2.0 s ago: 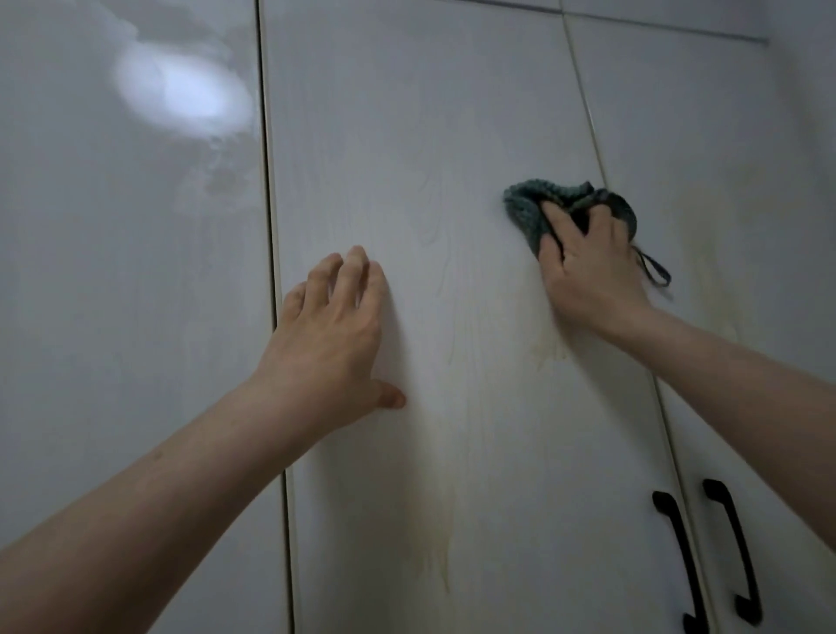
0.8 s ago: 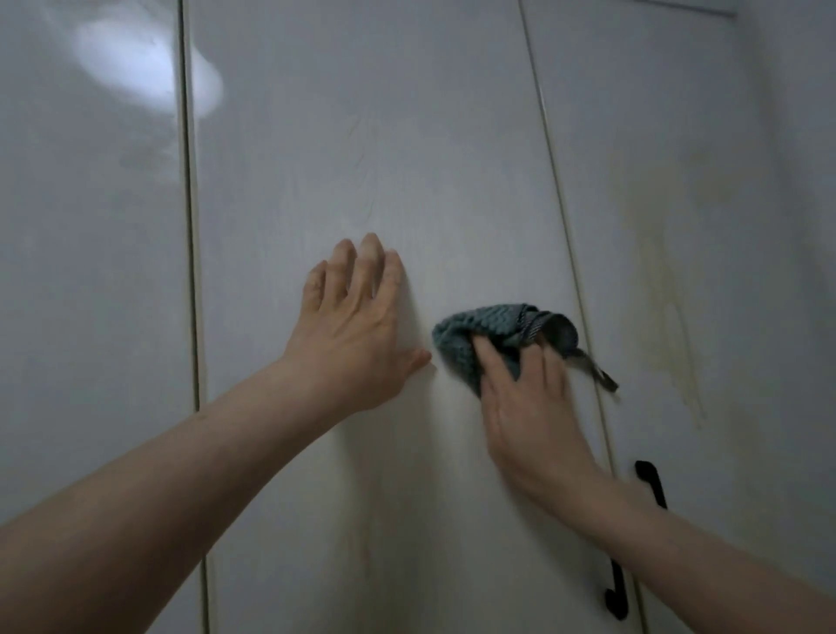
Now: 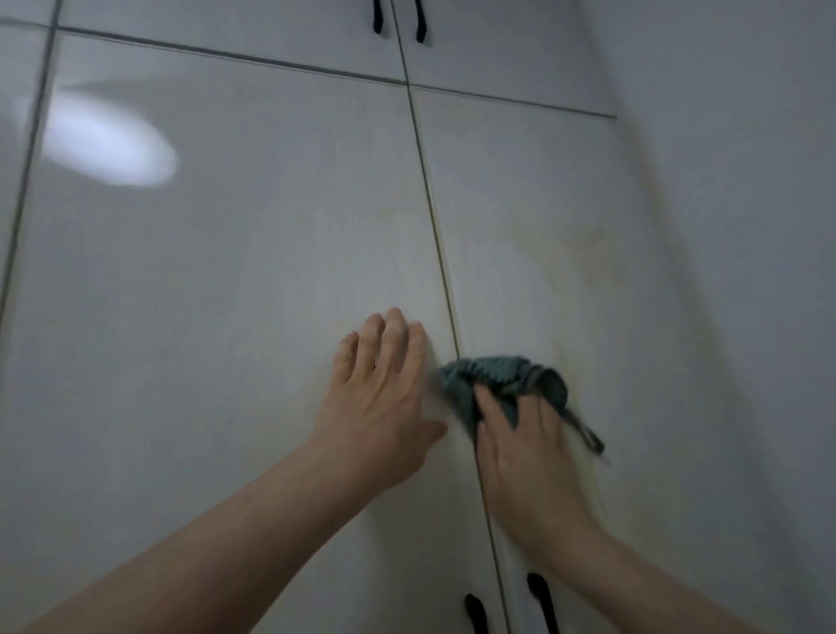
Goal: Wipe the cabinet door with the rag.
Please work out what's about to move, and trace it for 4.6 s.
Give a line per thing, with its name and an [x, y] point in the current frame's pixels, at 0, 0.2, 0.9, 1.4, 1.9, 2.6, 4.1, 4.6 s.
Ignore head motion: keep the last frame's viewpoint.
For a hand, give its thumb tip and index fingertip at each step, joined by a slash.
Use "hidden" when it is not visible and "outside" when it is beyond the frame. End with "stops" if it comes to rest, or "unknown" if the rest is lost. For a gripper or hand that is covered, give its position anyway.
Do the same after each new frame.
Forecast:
teal cleaning rag: [500, 384] [504, 386] [499, 277] [642, 260] [500, 234] [619, 282] [686, 434] [415, 451]
left hand: [454, 405]/[416, 308] [483, 404]/[450, 308] [510, 348]/[457, 263] [513, 336]/[475, 246] [515, 338]/[469, 233] [521, 392]/[478, 283] [514, 517]/[490, 396] [388, 510]/[348, 378]
right hand: [489, 425]/[487, 388] [495, 424]/[486, 385] [488, 310]/[476, 278] [619, 276]/[625, 251] [494, 269]/[474, 239] [599, 298]/[605, 268] [661, 451]/[668, 437] [391, 493]/[386, 446]

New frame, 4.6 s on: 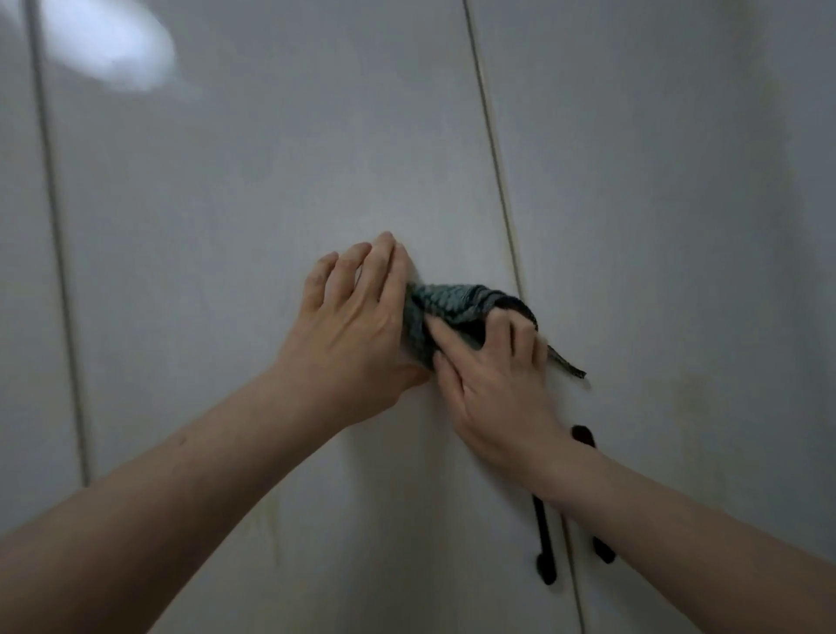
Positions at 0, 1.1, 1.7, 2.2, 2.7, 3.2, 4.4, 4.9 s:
teal cleaning rag: [464, 316] [297, 217] [91, 254] outside outside outside outside outside
left hand: [442, 364]/[396, 242] [92, 431]/outside outside outside outside outside outside outside
right hand: [442, 353]/[435, 313] [264, 262]/[282, 209] [69, 305]/[83, 245] outside outside outside outside outside

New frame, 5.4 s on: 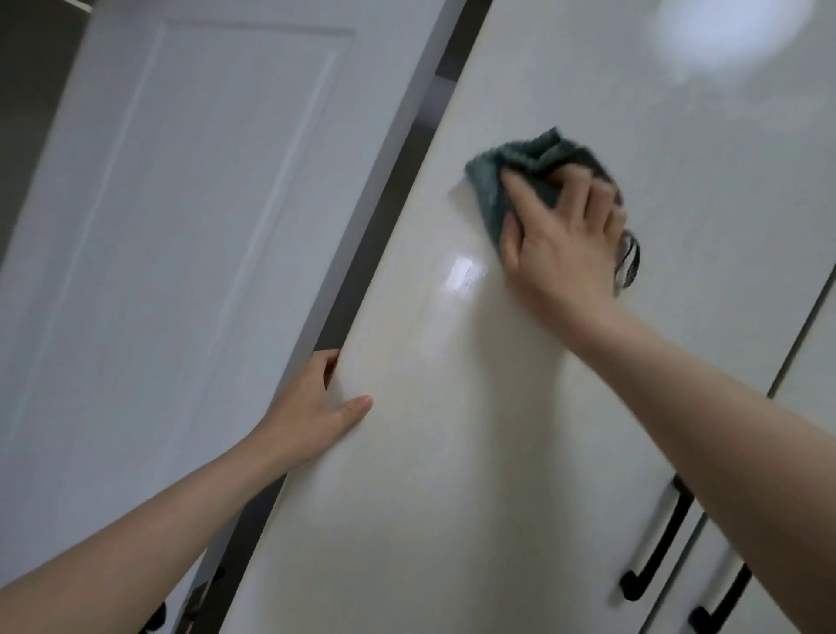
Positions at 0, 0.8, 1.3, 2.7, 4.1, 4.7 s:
teal cleaning rag: [538, 179] [405, 452] [514, 385] [832, 596] outside outside
left hand: [371, 396]/[346, 349] [300, 502]/[326, 430] [316, 492]/[317, 426] [722, 582]/[697, 499] outside/[803, 526] outside
right hand: [512, 215]/[517, 170] [398, 485]/[379, 444] [499, 416]/[501, 373] [805, 610]/[826, 569] outside outside

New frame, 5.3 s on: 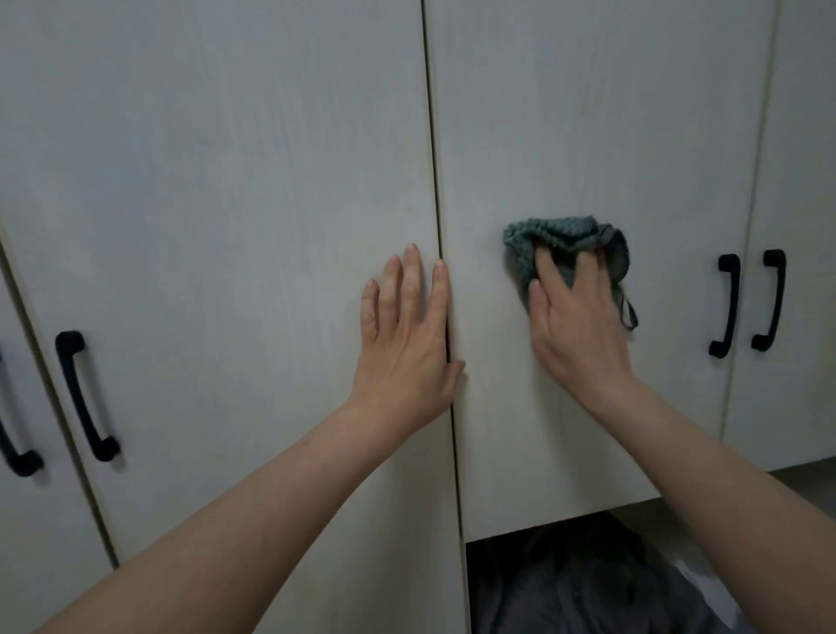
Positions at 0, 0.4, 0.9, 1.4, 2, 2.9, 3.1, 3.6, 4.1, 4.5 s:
teal cleaning rag: [567, 251] [512, 333] [558, 404] [602, 376] [680, 384] [820, 239] outside outside [788, 298] outside
left hand: [462, 359]/[435, 260] [459, 353]/[432, 263] [476, 341]/[434, 258] [541, 341]/[512, 254] [661, 329]/[661, 244] [807, 293]/[787, 218] [794, 290]/[769, 214] [796, 287]/[760, 205] [792, 306]/[772, 224] [773, 332]/[763, 250]
right hand: [538, 281]/[546, 245] [509, 349]/[512, 311] [544, 425]/[552, 396] [610, 412]/[598, 366] [695, 424]/[681, 379] [816, 268]/[807, 234] outside outside [771, 336]/[772, 303] outside

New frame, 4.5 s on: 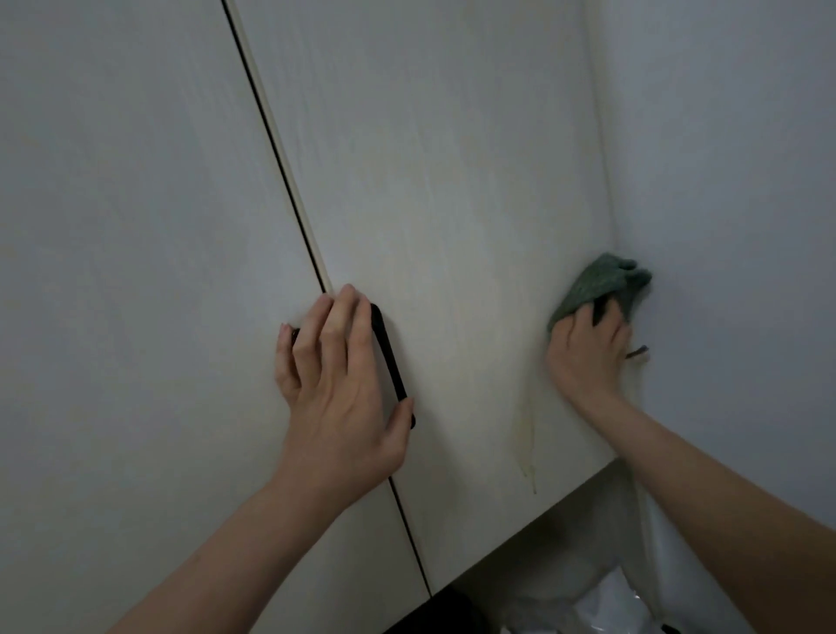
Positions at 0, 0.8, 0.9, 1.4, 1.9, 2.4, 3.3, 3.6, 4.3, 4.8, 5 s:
teal cleaning rag: [601, 289] [561, 373] [506, 434] [607, 408] [635, 417] [483, 494] [269, 505] [174, 567] outside outside outside
left hand: [403, 407]/[359, 306] [407, 432]/[379, 325] [407, 444]/[386, 338] [406, 472]/[397, 365] [411, 469]/[404, 364] [386, 485]/[404, 393] outside outside outside outside outside
right hand: [572, 321]/[586, 306] [535, 411]/[540, 392] [485, 471]/[487, 450] [584, 436]/[583, 433] [608, 435]/[616, 432] [458, 538]/[471, 490] [259, 567]/[249, 515] [169, 619]/[150, 566] outside outside outside

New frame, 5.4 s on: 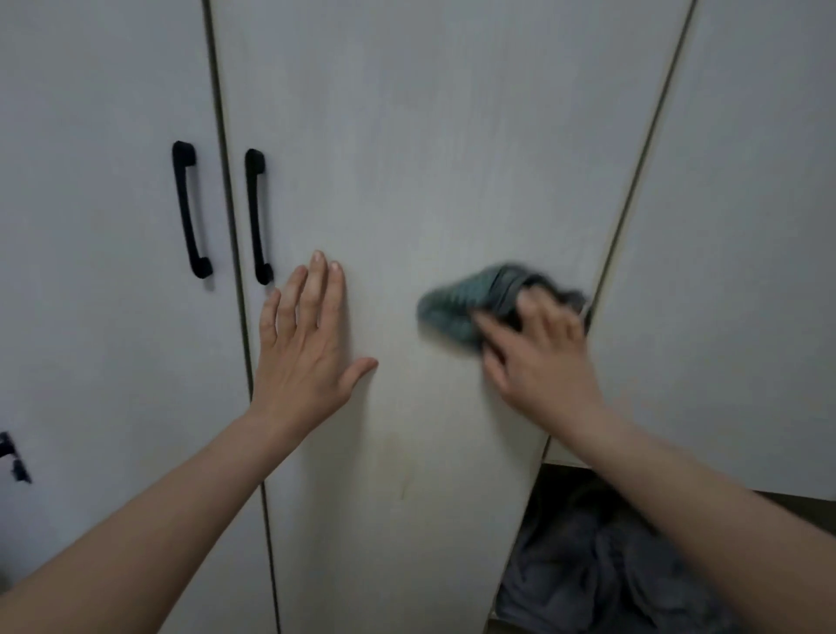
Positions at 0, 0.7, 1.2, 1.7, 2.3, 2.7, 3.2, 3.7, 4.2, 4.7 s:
teal cleaning rag: [496, 302] [487, 351] [432, 399] [397, 457] [390, 457] [451, 343] [386, 375] [325, 424] [199, 387] [177, 401]
left hand: [371, 361]/[326, 266] [330, 385]/[264, 307] [323, 392]/[263, 311] [280, 404]/[262, 320] [271, 405]/[260, 319] [271, 408]/[262, 318] [274, 406]/[259, 319] [212, 395]/[213, 321] [73, 382]/outside outside
right hand: [488, 341]/[483, 304] [477, 383]/[485, 343] [442, 423]/[438, 386] [405, 481]/[393, 455] [402, 495]/[390, 458] [442, 379]/[447, 344] [382, 409]/[381, 380] [322, 467]/[322, 443] [199, 432]/[194, 402] [172, 448]/[181, 417]

